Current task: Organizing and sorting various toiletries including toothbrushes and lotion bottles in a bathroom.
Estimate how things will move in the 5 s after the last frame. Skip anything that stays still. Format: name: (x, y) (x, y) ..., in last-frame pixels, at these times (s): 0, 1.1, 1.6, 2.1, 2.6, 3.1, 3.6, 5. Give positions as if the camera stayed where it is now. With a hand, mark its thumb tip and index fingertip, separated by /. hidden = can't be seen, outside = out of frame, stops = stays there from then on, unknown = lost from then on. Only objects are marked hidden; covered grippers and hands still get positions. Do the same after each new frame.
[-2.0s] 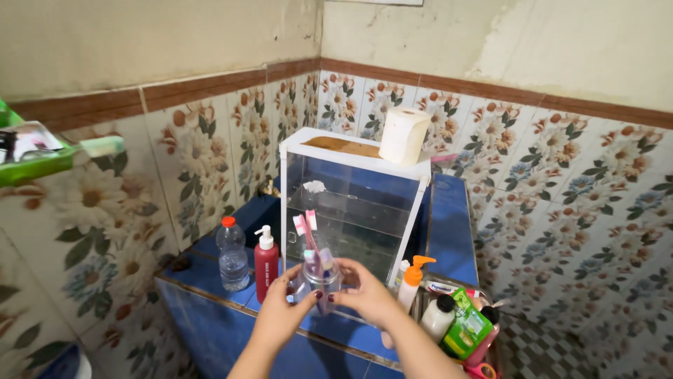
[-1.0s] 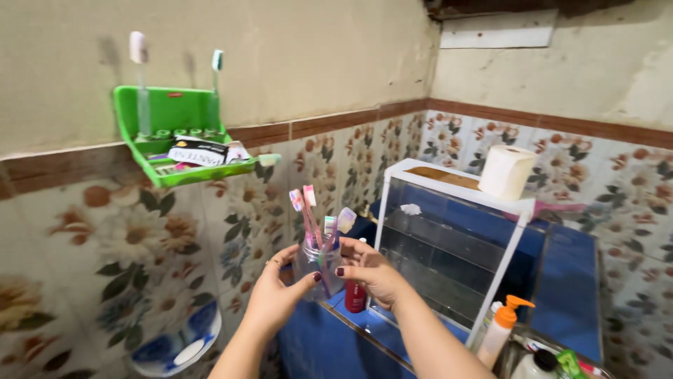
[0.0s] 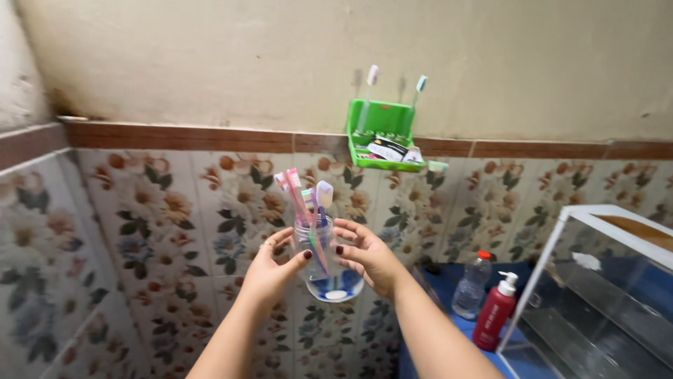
clear jar of toothbrushes: (317, 246) (250, 231) (303, 214) (424, 221) (594, 216) outside outside outside
left hand: (308, 256)/(290, 231) (242, 238)/(226, 216) (297, 219)/(286, 196) (418, 227)/(409, 202) (566, 221)/(559, 197) (643, 204)/(632, 181) outside outside
right hand: (341, 249)/(337, 222) (273, 235)/(270, 208) (325, 221)/(326, 197) (449, 235)/(452, 210) (615, 241)/(621, 212) outside outside outside

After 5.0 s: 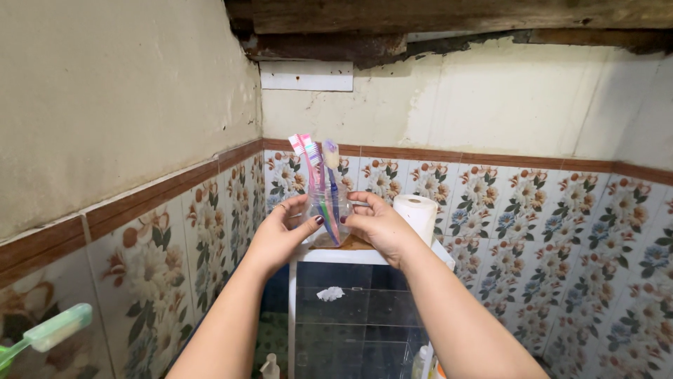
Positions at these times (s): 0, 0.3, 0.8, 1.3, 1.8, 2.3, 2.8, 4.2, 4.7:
left hand: (318, 222)/(306, 199) (318, 221)/(307, 199) (314, 223)/(301, 199) (312, 223)/(296, 198) (302, 226)/(283, 201) (288, 280)/(265, 249) (262, 376)/(240, 345) outside outside
right hand: (347, 220)/(346, 199) (348, 220)/(348, 196) (347, 221)/(350, 196) (354, 214)/(358, 189) (357, 213)/(358, 189) (365, 255)/(364, 217) (338, 352)/(330, 305) outside/(359, 356) outside/(436, 361)

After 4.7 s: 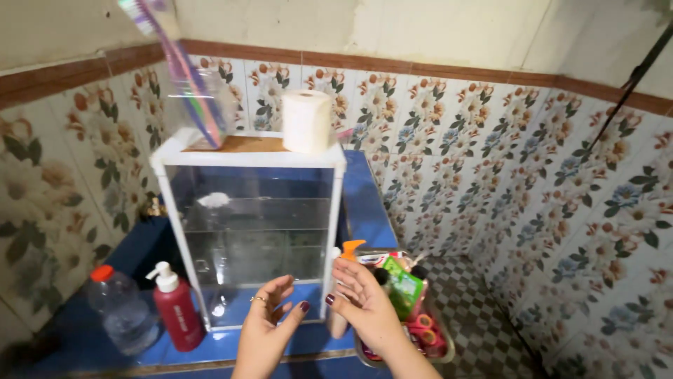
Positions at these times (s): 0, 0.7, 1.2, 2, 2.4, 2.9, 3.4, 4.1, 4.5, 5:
peach lotion bottle: (339, 311) (339, 311) (339, 311) (339, 311) (339, 311) (339, 311) (337, 294) (345, 302) (340, 316) (332, 367)
orange pump cap: (350, 251) (350, 251) (350, 251) (350, 251) (350, 251) (350, 251) (344, 251) (350, 251) (345, 260) (331, 307)
left hand: (303, 308)/(288, 281) (372, 326)/(349, 302) (340, 302)/(320, 282) (318, 289)/(315, 280) (327, 302)/(321, 304) (342, 290)/(316, 283) (348, 297)/(319, 289) (341, 304)/(319, 293) (346, 309)/(315, 306) (334, 357)/(293, 363)
right hand: (332, 302)/(338, 263) (436, 310)/(429, 272) (395, 278)/(391, 246) (386, 240)/(375, 220) (383, 248)/(371, 229) (352, 265)/(342, 244) (343, 274)/(335, 254) (347, 273)/(338, 256) (341, 284)/(332, 265) (333, 332)/(301, 307)

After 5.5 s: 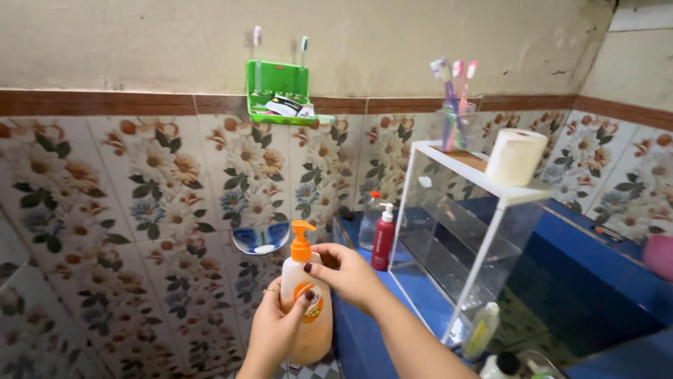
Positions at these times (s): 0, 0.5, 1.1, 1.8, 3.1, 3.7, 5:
peach lotion bottle: (308, 308) (238, 292) (188, 282) (153, 204) (131, 157) (166, 173) (169, 184)
orange pump cap: (301, 241) (229, 219) (176, 205) (144, 119) (107, 71) (158, 87) (158, 97)
left hand: (306, 294)/(297, 277) (232, 272)/(231, 262) (173, 263)/(185, 260) (146, 226)/(144, 209) (143, 187)/(121, 167) (173, 209)/(127, 170) (157, 201)/(135, 180)
right hand: (307, 267)/(305, 253) (232, 241)/(234, 235) (182, 223)/(178, 234) (159, 148)/(153, 148) (121, 179)/(151, 141) (168, 161)/(150, 162) (177, 139)/(169, 153)

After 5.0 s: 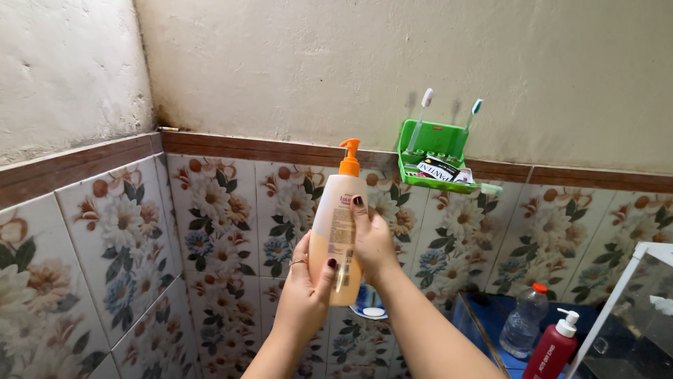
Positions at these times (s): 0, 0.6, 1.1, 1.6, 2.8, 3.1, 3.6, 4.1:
peach lotion bottle: (338, 240) (333, 245) (329, 254) (330, 252) (310, 249) (308, 245) (313, 259) (308, 249)
orange pump cap: (350, 158) (342, 164) (340, 173) (355, 180) (316, 170) (319, 162) (320, 163) (333, 172)
left hand: (332, 260)/(312, 232) (325, 246)/(321, 242) (339, 257)/(318, 244) (341, 262)/(315, 246) (318, 249)/(297, 239) (321, 244)/(296, 237) (306, 245)/(317, 244) (317, 254)/(290, 241)
right hand: (358, 200)/(342, 209) (354, 206)/(336, 220) (362, 199)/(339, 208) (335, 188)/(332, 200) (317, 190)/(314, 184) (314, 179)/(314, 180) (324, 174)/(313, 181) (315, 184)/(317, 182)

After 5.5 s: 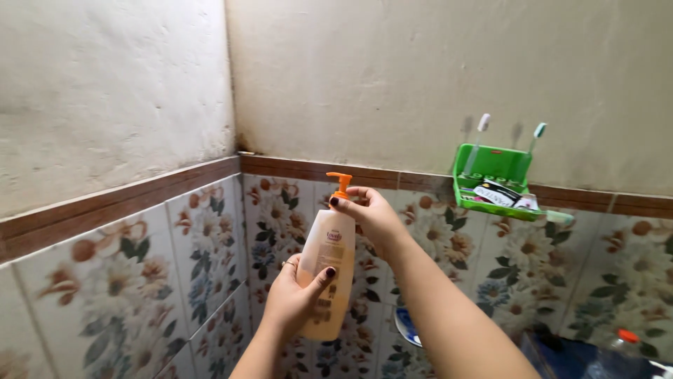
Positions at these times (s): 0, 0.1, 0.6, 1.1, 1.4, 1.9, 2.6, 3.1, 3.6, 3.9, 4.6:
peach lotion bottle: (326, 274) (316, 280) (288, 308) (308, 308) (318, 304) (323, 301) (323, 300) (323, 300) (323, 302) (324, 304) (330, 304)
orange pump cap: (341, 189) (331, 194) (304, 221) (329, 224) (338, 221) (348, 220) (345, 221) (345, 221) (351, 223) (361, 212) (370, 211)
left hand: (330, 269)/(319, 263) (320, 274)/(306, 267) (285, 293)/(293, 298) (309, 298)/(301, 291) (318, 295)/(310, 286) (331, 295)/(311, 285) (327, 290)/(314, 283) (329, 287)/(314, 284) (330, 296)/(315, 286) (332, 296)/(314, 289) (336, 303)/(323, 290)
right hand: (337, 199)/(346, 191) (325, 206)/(336, 197) (310, 225)/(303, 228) (331, 229)/(324, 228) (332, 231)/(335, 226) (336, 228)/(346, 225) (348, 226)/(347, 218) (343, 222)/(348, 219) (342, 227)/(342, 237) (354, 214)/(353, 223) (364, 213)/(363, 222)

